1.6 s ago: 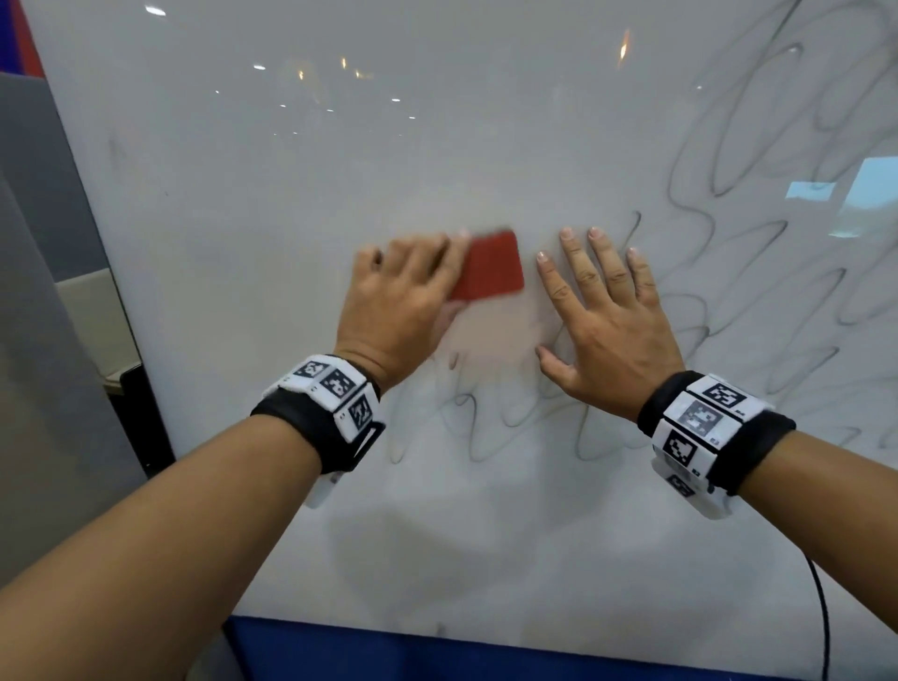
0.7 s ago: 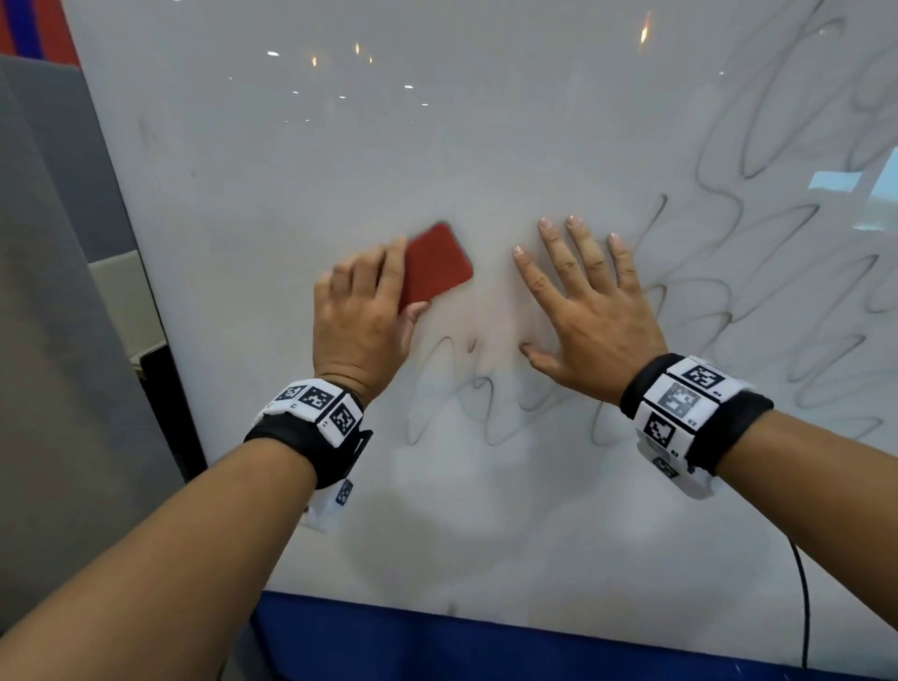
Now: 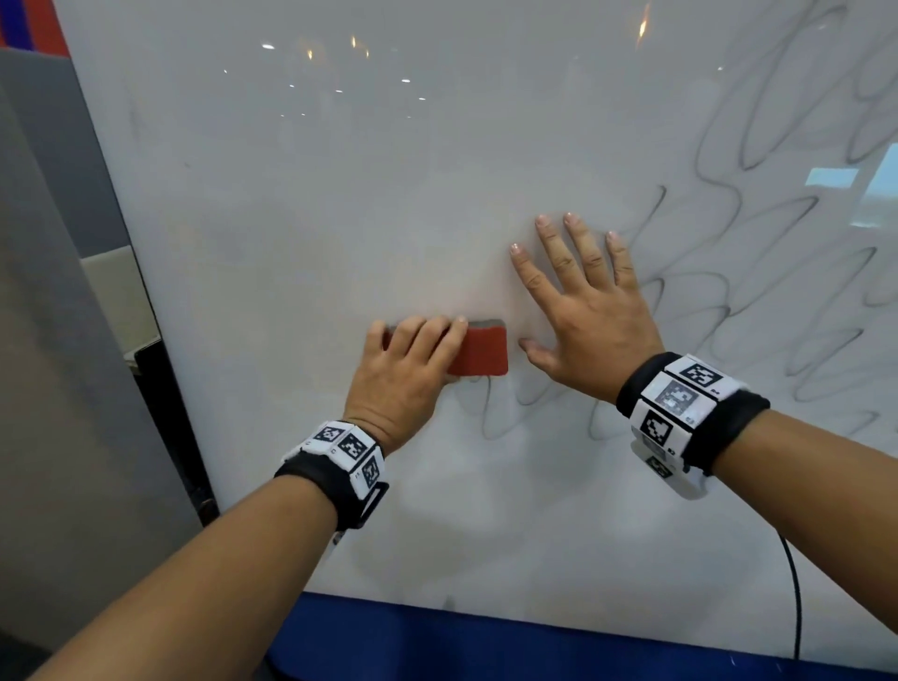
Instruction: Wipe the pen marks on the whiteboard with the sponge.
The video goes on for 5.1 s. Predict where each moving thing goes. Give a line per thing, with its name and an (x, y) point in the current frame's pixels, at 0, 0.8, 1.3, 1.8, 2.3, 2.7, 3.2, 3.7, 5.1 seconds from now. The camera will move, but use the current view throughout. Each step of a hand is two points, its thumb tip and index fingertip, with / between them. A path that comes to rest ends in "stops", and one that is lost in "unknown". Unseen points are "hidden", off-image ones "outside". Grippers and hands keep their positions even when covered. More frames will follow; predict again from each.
red sponge eraser: (449, 348) (438, 343) (450, 376) (388, 343) (392, 382) (392, 401) (432, 378) (486, 377) (426, 444)
left hand: (449, 362)/(452, 313) (438, 358)/(439, 308) (451, 397)/(433, 349) (404, 366)/(367, 325) (413, 400)/(368, 374) (422, 406)/(374, 398) (457, 393)/(412, 372) (474, 387)/(444, 335) (350, 402)/(396, 335)
right hand: (528, 336)/(526, 246) (524, 377)/(511, 293) (525, 376)/(512, 295) (520, 384)/(510, 301) (519, 389)/(511, 305) (521, 393)/(509, 311) (536, 399)/(509, 317) (518, 388)/(517, 342) (442, 478)/(449, 436)

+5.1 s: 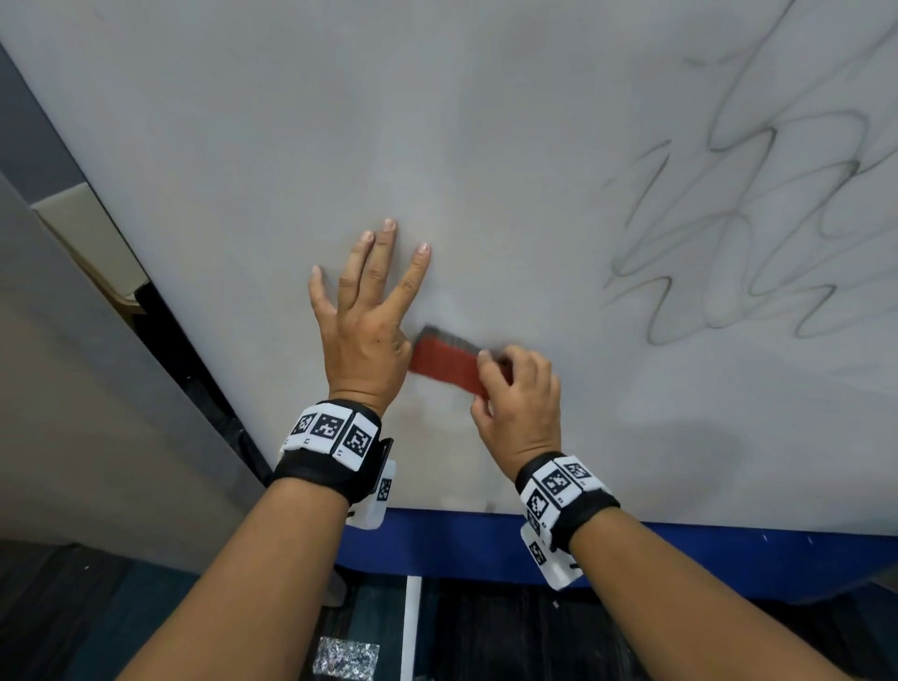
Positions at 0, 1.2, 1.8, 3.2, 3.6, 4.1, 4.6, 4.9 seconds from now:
red sponge eraser: (460, 365) (568, 300) (640, 191) (752, 134) (762, 91) (781, 62) (754, 79) outside
left hand: (373, 328)/(417, 243) (539, 312)/(499, 181) (538, 322)/(499, 190) (616, 276)/(609, 103) (621, 278)/(607, 106) (638, 231)/(643, 10) (628, 209)/(625, 19) (675, 147)/outside
right hand: (480, 399)/(485, 355) (567, 339)/(606, 297) (619, 251)/(679, 202) (696, 182)/(803, 118) (725, 142)/(824, 53) (737, 118)/(843, 15) (726, 138)/(808, 30) (795, 43)/outside

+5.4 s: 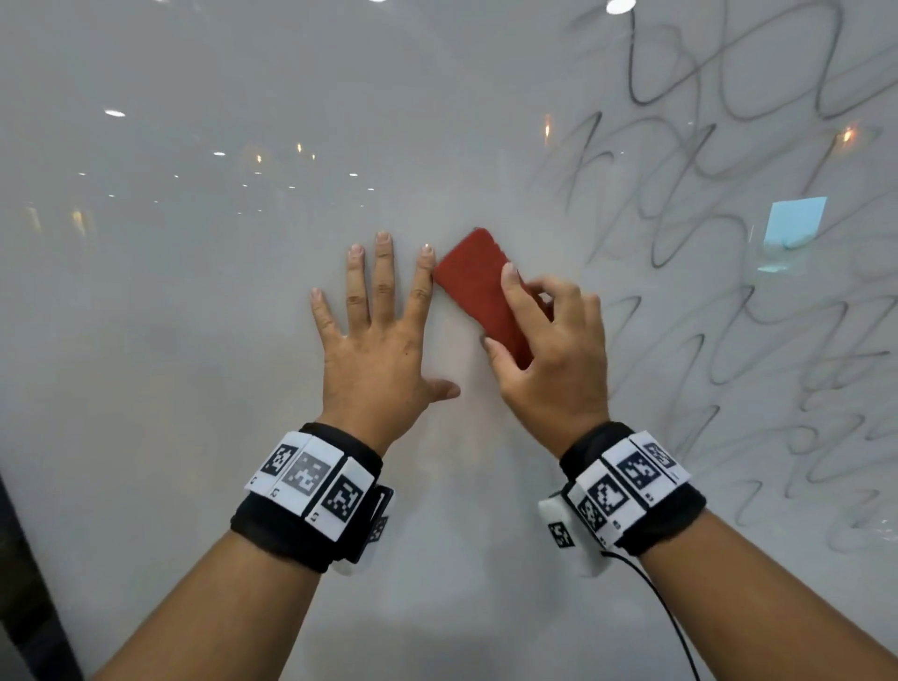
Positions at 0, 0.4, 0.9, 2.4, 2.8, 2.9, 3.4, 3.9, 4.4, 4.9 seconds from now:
red sponge eraser: (492, 295) (521, 246) (550, 181) (588, 101) (622, 59) outside (690, 42) (622, 173) (592, 231) (592, 287)
left hand: (465, 389)/(420, 249) (472, 334)/(428, 186) (484, 287)/(444, 137) (560, 245)/(511, 104) (578, 242)/(507, 112) (578, 241)/(506, 113) (573, 250)/(510, 133) (571, 290)/(509, 187) (569, 310)/(507, 216) (546, 361)/(499, 279)
right hand: (493, 336)/(516, 269) (518, 292)/(540, 220) (551, 230)/(572, 151) (600, 149)/(606, 72) (638, 113)/(639, 31) (689, 32)/outside (681, 111)/(710, 28) (627, 220)/(641, 163) (605, 280)/(609, 228) (605, 322)/(613, 283)

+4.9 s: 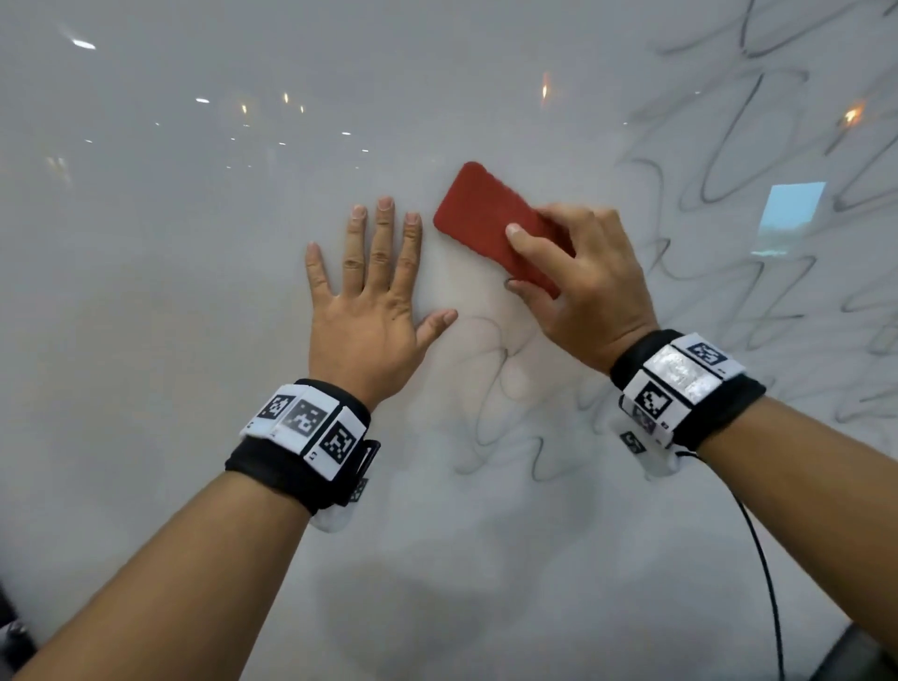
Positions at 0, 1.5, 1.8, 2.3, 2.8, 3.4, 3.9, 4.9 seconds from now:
red sponge eraser: (504, 229) (512, 307) (485, 342) (498, 321) (494, 331) (476, 397) (468, 399) (456, 444)
left hand: (454, 304)/(407, 216) (429, 381)/(385, 311) (421, 386)/(386, 319) (420, 388)/(384, 324) (420, 392)/(384, 328) (414, 393)/(386, 342) (481, 432)/(452, 352) (424, 467)/(472, 428)
right hand: (516, 267)/(525, 225) (486, 352)/(515, 321) (483, 384)/(497, 352) (490, 367)/(509, 335) (480, 374)/(506, 343) (449, 436)/(480, 409) (507, 455)/(479, 437) (494, 488)/(564, 423)

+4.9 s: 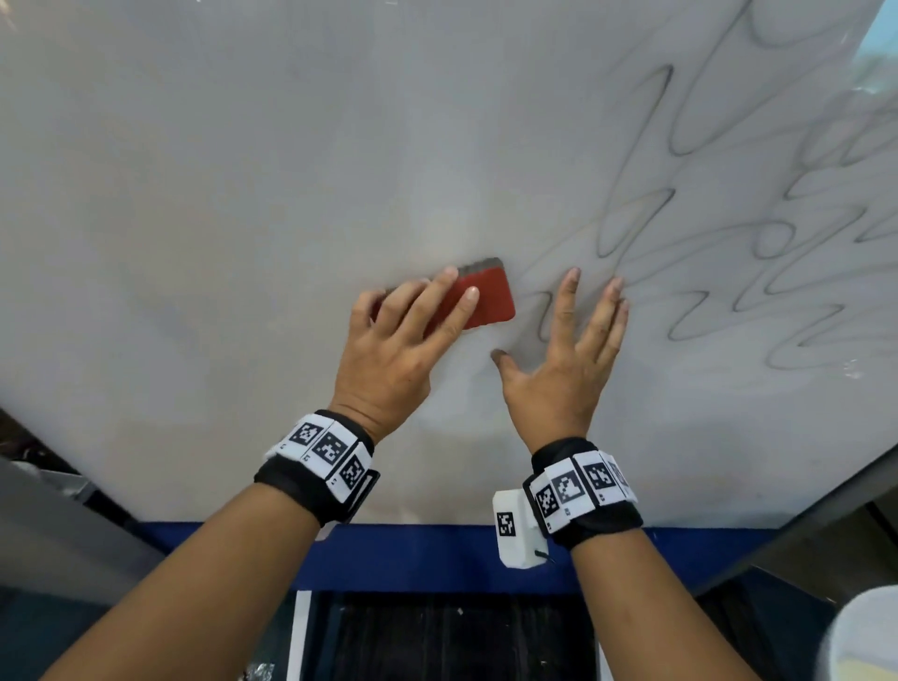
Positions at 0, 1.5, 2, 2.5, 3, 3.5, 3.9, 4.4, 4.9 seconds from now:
red sponge eraser: (449, 300) (463, 324) (481, 296) (500, 285) (511, 327) (510, 351) (519, 311) (559, 326) (603, 326)
left hand: (415, 327)/(467, 282) (434, 340)/(486, 315) (443, 319)/(493, 283) (463, 312)/(508, 272) (484, 338)/(532, 314) (482, 356)/(532, 342) (492, 324)/(540, 305) (522, 346)/(508, 262) (528, 346)/(508, 251)
right hand: (496, 349)/(578, 275) (498, 353)/(577, 284) (523, 360)/(606, 294) (520, 363)/(602, 296) (525, 372)/(601, 297) (527, 370)/(600, 298) (522, 372)/(601, 300) (539, 360)/(592, 340) (561, 345)/(631, 317)

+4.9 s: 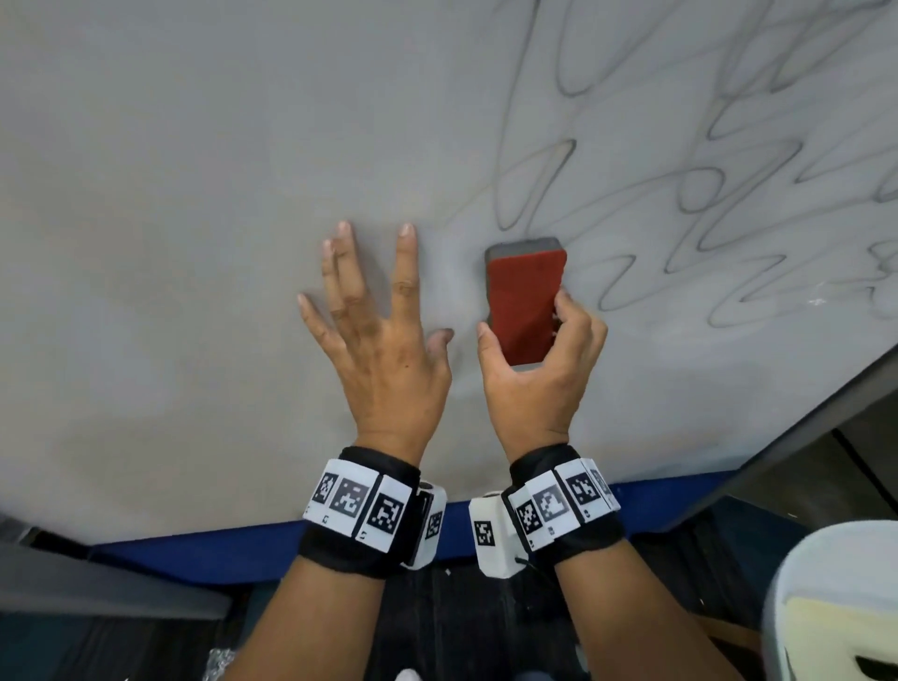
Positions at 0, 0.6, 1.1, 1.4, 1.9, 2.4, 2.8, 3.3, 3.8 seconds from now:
red sponge eraser: (525, 303) (592, 299) (630, 302) (629, 284) (640, 293) (636, 301) (648, 302) (639, 311) (714, 301)
left hand: (447, 334)/(397, 232) (473, 321)/(410, 227) (502, 323)/(436, 242) (505, 321)/(434, 248) (505, 321)/(434, 246) (541, 302)/(442, 247) (577, 291)/(460, 249) (599, 288)/(483, 254) (598, 290)/(485, 255)
right hand: (481, 329)/(555, 291) (541, 318)/(612, 295) (580, 312)/(648, 295) (586, 305)/(648, 281) (593, 308)/(656, 291) (593, 314)/(658, 291) (608, 318)/(676, 293) (617, 332)/(676, 300) (660, 308)/(769, 268)

